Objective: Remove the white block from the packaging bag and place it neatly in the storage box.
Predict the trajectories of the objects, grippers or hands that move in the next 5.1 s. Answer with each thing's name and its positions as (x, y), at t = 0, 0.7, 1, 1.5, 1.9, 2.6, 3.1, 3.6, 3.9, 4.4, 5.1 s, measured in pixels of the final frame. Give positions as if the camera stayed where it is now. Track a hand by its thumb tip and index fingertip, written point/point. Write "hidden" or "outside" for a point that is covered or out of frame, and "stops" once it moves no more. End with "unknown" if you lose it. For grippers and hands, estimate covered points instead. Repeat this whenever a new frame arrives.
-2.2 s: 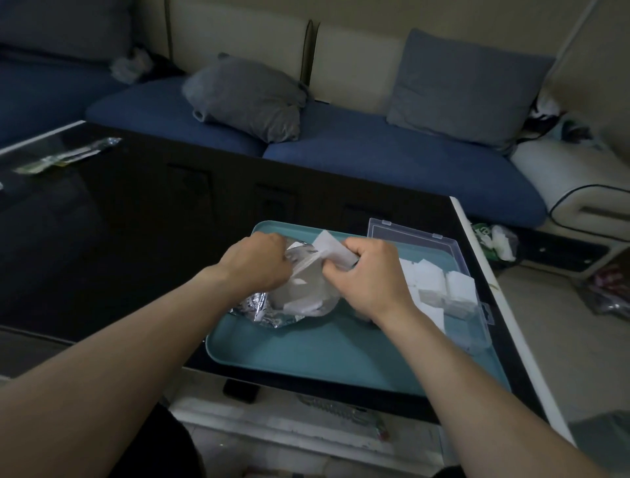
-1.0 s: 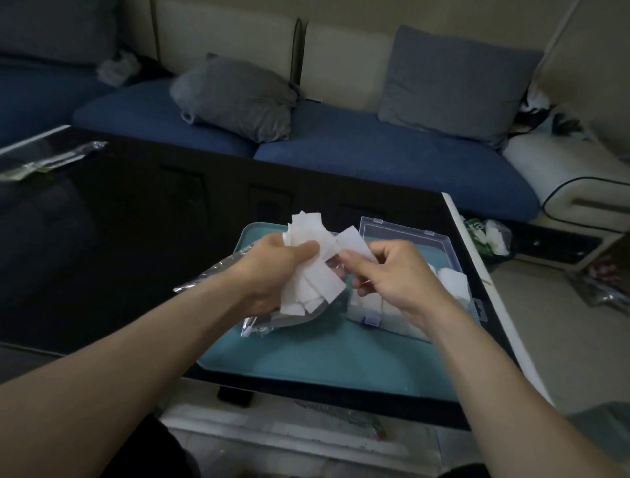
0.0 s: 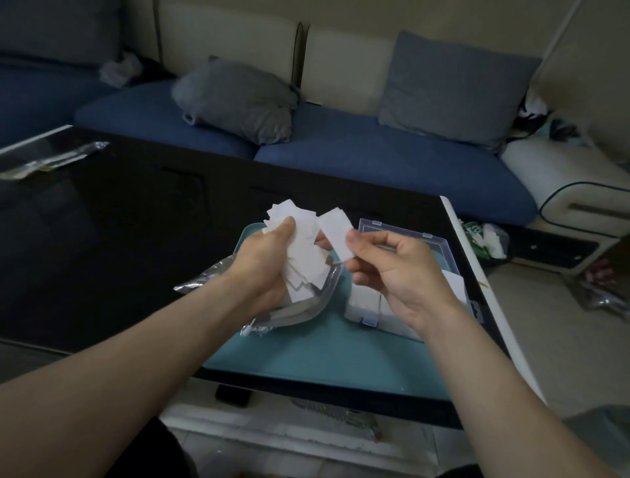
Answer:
stack of white square pads: (307, 241) (312, 235) (325, 232) (334, 239) (333, 244) (331, 256) (336, 250) (324, 256) (325, 258) (333, 256) (337, 256)
stack of white square pads: (301, 280) (302, 273) (311, 281) (310, 291) (311, 293) (309, 297) (310, 298) (310, 297) (310, 299) (311, 298) (311, 294)
left hand: (291, 225)/(311, 233) (288, 217)/(322, 229) (322, 231)/(333, 237) (334, 249)/(345, 255) (338, 255)/(346, 262) (337, 264)/(351, 271) (341, 267)/(352, 273) (310, 220)/(338, 256) (311, 225)/(335, 254) (312, 224)/(331, 247) (316, 228)/(330, 252)
right hand: (344, 236)/(350, 243) (345, 236)/(353, 248) (347, 231)/(354, 233) (357, 231)/(359, 236) (345, 238)/(352, 240) (341, 257)/(351, 249) (346, 251)/(354, 243) (322, 257)/(334, 255) (311, 263)/(325, 264) (334, 265)/(344, 257) (332, 267)/(348, 259)

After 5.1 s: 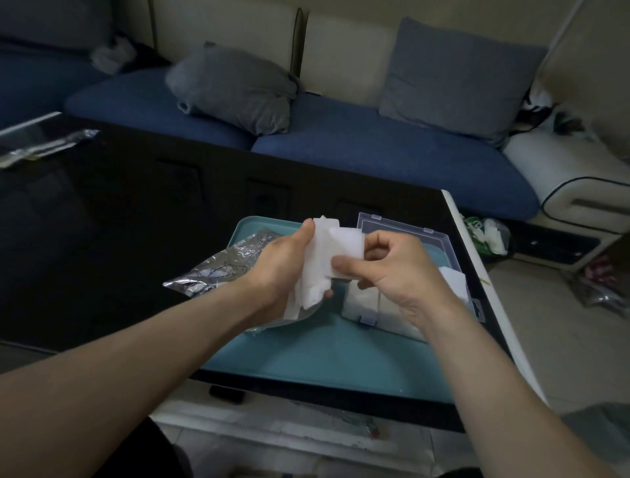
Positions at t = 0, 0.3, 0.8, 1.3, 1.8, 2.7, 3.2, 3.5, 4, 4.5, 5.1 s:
stack of white square pads: (335, 252) (333, 254) (340, 255) (360, 266) (367, 249) (351, 242) (344, 259) (343, 266) (342, 263) (342, 263) (343, 270)
stack of white square pads: (307, 292) (310, 295) (307, 294) (311, 304) (310, 288) (315, 284) (313, 251) (311, 249) (308, 245) (310, 251) (304, 292)
left hand: (313, 223)/(327, 248) (313, 222)/(335, 249) (317, 229)/(333, 250) (343, 251)/(350, 282) (343, 258)/(347, 274) (349, 249)/(353, 274) (357, 258)/(350, 239) (355, 250)/(337, 244) (336, 239)/(333, 242) (342, 248)/(342, 245) (346, 256)/(346, 270)
right hand: (329, 264)/(346, 255) (323, 272)/(336, 255) (322, 272)/(343, 248) (355, 288)/(362, 258) (363, 258)/(366, 246) (361, 234)/(347, 231) (348, 250)/(338, 254) (353, 250)/(321, 260) (323, 288)/(323, 245) (336, 275)/(332, 241) (323, 296)/(327, 248)

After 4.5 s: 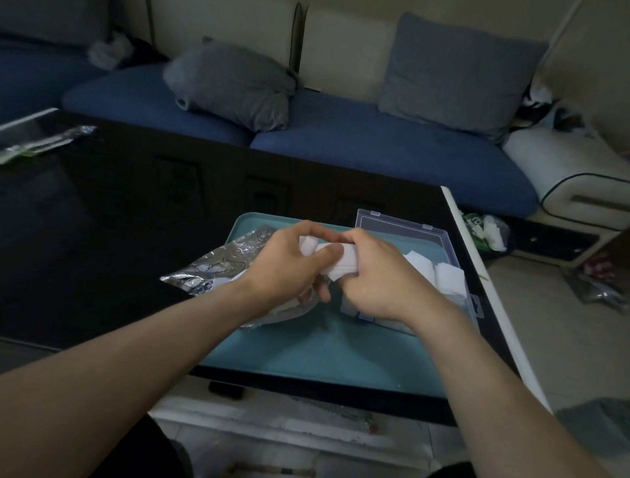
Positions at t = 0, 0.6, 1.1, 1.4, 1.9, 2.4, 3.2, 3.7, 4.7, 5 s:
stack of white square pads: (341, 259) (340, 266) (339, 265) (342, 267) (341, 253) (344, 233) (340, 242) (342, 264) (353, 266) (351, 269)
stack of white square pads: (308, 246) (302, 288) (298, 289) (306, 299) (301, 248) (295, 271) (303, 292) (287, 313) (290, 317) (283, 318)
left hand: (340, 244)/(340, 240) (344, 251)/(345, 266) (335, 236)/(343, 249) (349, 251)/(339, 243) (335, 252)/(328, 237) (332, 233)/(333, 238) (340, 244)/(342, 260) (346, 284)/(330, 291) (372, 281)/(353, 309) (357, 298)/(341, 310)
right hand: (335, 271)/(330, 236) (321, 292)/(325, 243) (311, 278)/(340, 264) (311, 283)/(336, 259) (344, 256)/(340, 259) (361, 221)/(355, 220) (344, 216)/(327, 241) (336, 298)/(325, 222) (317, 327)/(332, 261) (327, 331)/(330, 253)

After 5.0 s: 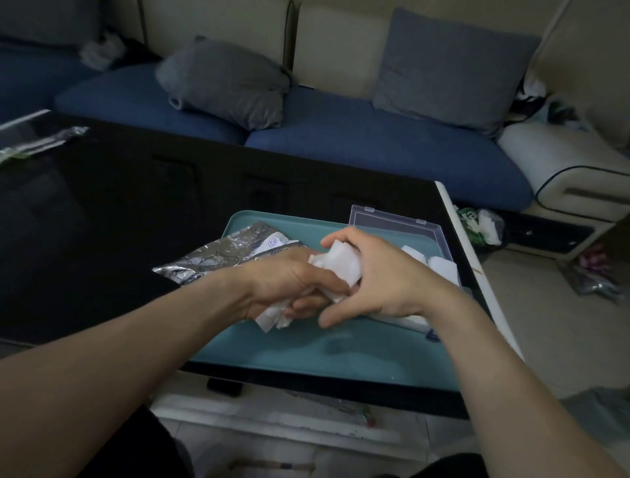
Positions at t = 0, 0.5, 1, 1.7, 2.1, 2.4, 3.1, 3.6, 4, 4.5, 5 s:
stack of white square pads: (341, 263) (412, 269) (422, 297) (422, 303) stops
stack of white square pads: (276, 313) (328, 278) (351, 302) (356, 301) (354, 299) (353, 298) (352, 290) (328, 280) (338, 269) (341, 262) (346, 252)
left hand: (348, 291)/(333, 304) (356, 296)/(355, 285) (364, 304)/(375, 290) (367, 305)/(371, 293) (367, 304)/(370, 294) (368, 305)/(370, 294) (366, 293)/(371, 285) (353, 243)/(366, 245) (354, 236)/(370, 246) (340, 253)/(354, 262) (338, 243)/(355, 247)
right hand: (319, 325)/(322, 248) (420, 257)/(409, 251) (416, 287)/(433, 274) (401, 290)/(420, 288) (413, 293)/(406, 291) (410, 253)/(425, 265) (423, 246)/(418, 241) (332, 312)/(332, 227) (321, 300)/(336, 238) (361, 254)/(370, 254) (357, 235)/(360, 237)

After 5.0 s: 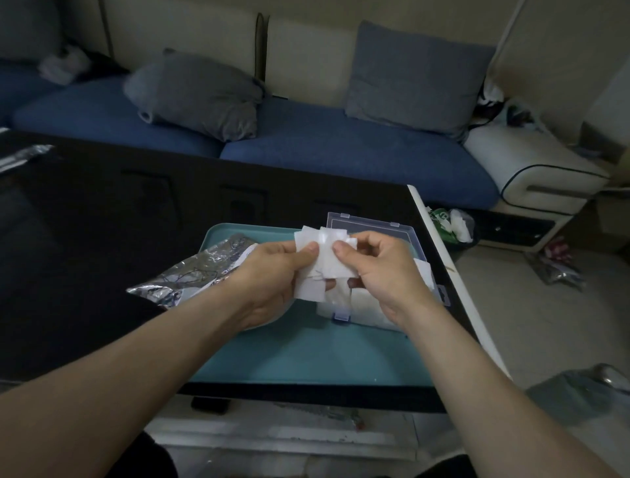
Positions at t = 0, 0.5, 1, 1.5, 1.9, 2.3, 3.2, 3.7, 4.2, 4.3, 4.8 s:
stack of white square pads: (323, 260) (315, 262) (325, 262) (326, 272) (307, 265) (319, 278) (344, 295) (342, 285) (331, 301) (329, 298) (366, 291)
left hand: (315, 252)/(331, 255) (312, 247)/(330, 256) (316, 287)/(331, 277) (322, 249)/(348, 268) (307, 260)/(324, 258) (341, 257)/(359, 258) (370, 283)/(382, 274) (372, 288)/(372, 270) (357, 296)/(367, 289) (360, 307)/(362, 302) (378, 342)/(388, 322)
right hand: (333, 243)/(336, 245) (317, 247)/(331, 239) (336, 248)/(339, 245) (329, 260)/(339, 255) (360, 249)/(363, 238) (316, 301)/(318, 228) (329, 315)/(328, 266) (322, 314)/(322, 252) (320, 336)/(306, 256) (331, 325)/(319, 267) (369, 282)/(366, 279)

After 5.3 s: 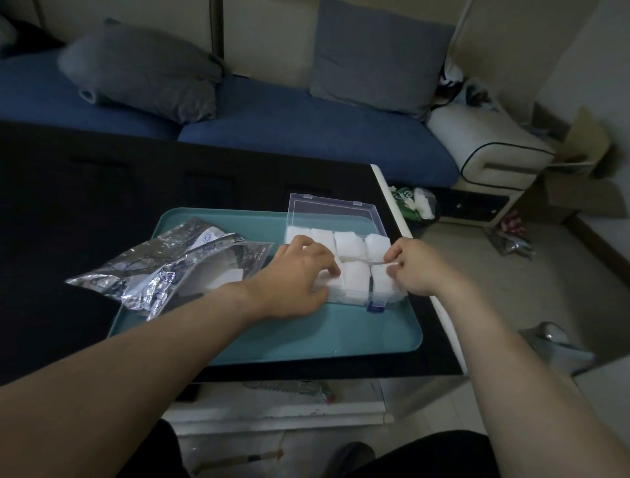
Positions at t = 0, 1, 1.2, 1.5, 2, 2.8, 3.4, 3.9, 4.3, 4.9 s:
silver foil packaging bag: (177, 269) (177, 269) (177, 269) (200, 284) (174, 278) (181, 276) (142, 266) stops
bunch of white square pads: hidden hidden hidden (217, 280) (202, 280) (237, 228) (246, 230) (248, 226) (252, 231) (259, 235)
left hand: (328, 287)/(337, 273) (320, 276)/(328, 270) (276, 228)/(288, 227) (226, 252)/(214, 231) (177, 247)/(172, 264) (180, 248)/(166, 261) (254, 221)/(239, 210) (250, 233)/(244, 223) (252, 232)/(253, 223) (267, 233)/(261, 219)
right hand: (389, 266)/(383, 263) (365, 281)/(351, 289) (375, 270)/(351, 274) (380, 263)/(356, 259) (218, 286)/(213, 257) (246, 223)/(249, 239) (260, 218)/(250, 235) (278, 218)/(270, 230) (279, 250)/(279, 229) (266, 219)/(276, 223)

